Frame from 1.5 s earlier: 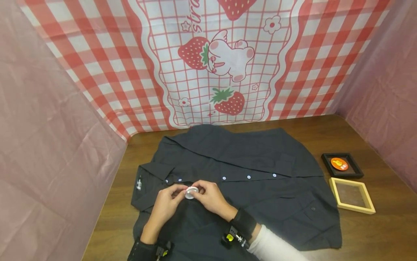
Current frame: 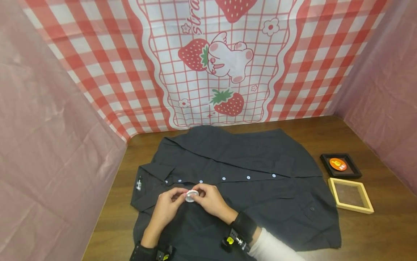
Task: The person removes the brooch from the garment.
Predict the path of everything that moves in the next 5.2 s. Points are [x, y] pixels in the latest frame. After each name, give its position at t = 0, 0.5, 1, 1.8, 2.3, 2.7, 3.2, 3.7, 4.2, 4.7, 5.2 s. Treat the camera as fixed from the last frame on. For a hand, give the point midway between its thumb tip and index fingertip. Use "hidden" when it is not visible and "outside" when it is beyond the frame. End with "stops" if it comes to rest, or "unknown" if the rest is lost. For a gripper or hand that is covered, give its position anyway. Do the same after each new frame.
round orange-red brooch with a white back: [192, 196] [192, 196] [192, 193] [194, 194] [195, 194] [195, 194] [196, 193] [197, 194] [201, 193] [204, 192] [205, 190]
right hand: [195, 193] [193, 194] [194, 193] [195, 194] [196, 195] [196, 195] [198, 194] [199, 194] [204, 194] [207, 193] [208, 192]

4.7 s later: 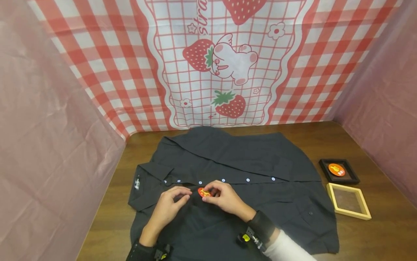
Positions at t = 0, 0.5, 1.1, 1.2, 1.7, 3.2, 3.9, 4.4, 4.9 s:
round orange-red brooch with a white back: [205, 193] [206, 191] [210, 189] [210, 189] [213, 189] [216, 190] stops
right hand: [207, 195] [208, 194] [212, 192] [212, 192] [215, 191] [218, 192] stops

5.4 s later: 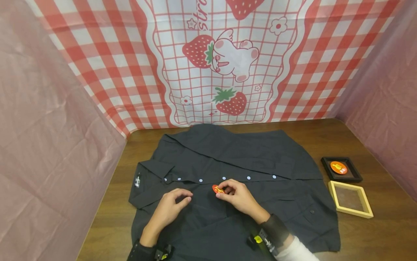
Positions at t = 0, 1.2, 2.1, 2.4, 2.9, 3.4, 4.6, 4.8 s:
round orange-red brooch with a white back: [219, 190] [224, 186] [229, 185] [230, 183] [233, 182] [236, 183] [247, 181] [247, 181]
right hand: [221, 191] [226, 188] [231, 186] [232, 185] [235, 184] [238, 185] [248, 183] [250, 183]

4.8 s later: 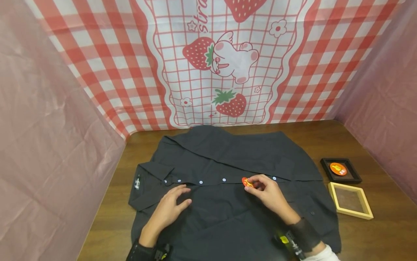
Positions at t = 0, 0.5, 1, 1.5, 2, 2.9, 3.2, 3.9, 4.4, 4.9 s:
round orange-red brooch with a white back: [248, 183] [252, 184] [252, 185] [251, 187] [253, 186] [257, 185] [258, 184] [259, 184] [260, 185] [258, 188]
right hand: [250, 185] [254, 185] [255, 186] [254, 188] [256, 187] [260, 186] stops

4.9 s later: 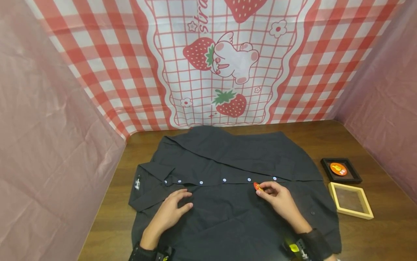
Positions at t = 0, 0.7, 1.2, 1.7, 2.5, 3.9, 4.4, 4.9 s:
round orange-red brooch with a white back: [258, 188] [260, 186] [261, 185] [263, 184] [267, 185] [269, 187] [274, 184] [279, 185]
right hand: [262, 188] [263, 187] [265, 186] [266, 185] [270, 186] [271, 187] [277, 185] [281, 185]

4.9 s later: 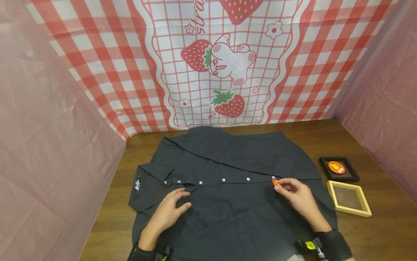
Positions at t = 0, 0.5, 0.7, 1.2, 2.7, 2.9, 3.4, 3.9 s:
round orange-red brooch with a white back: [277, 184] [281, 182] [282, 182] [287, 182] [302, 183] [304, 184] [308, 183] [315, 185]
right hand: [279, 184] [283, 183] [285, 183] [290, 183] [304, 185] [306, 186] [311, 185] [317, 186]

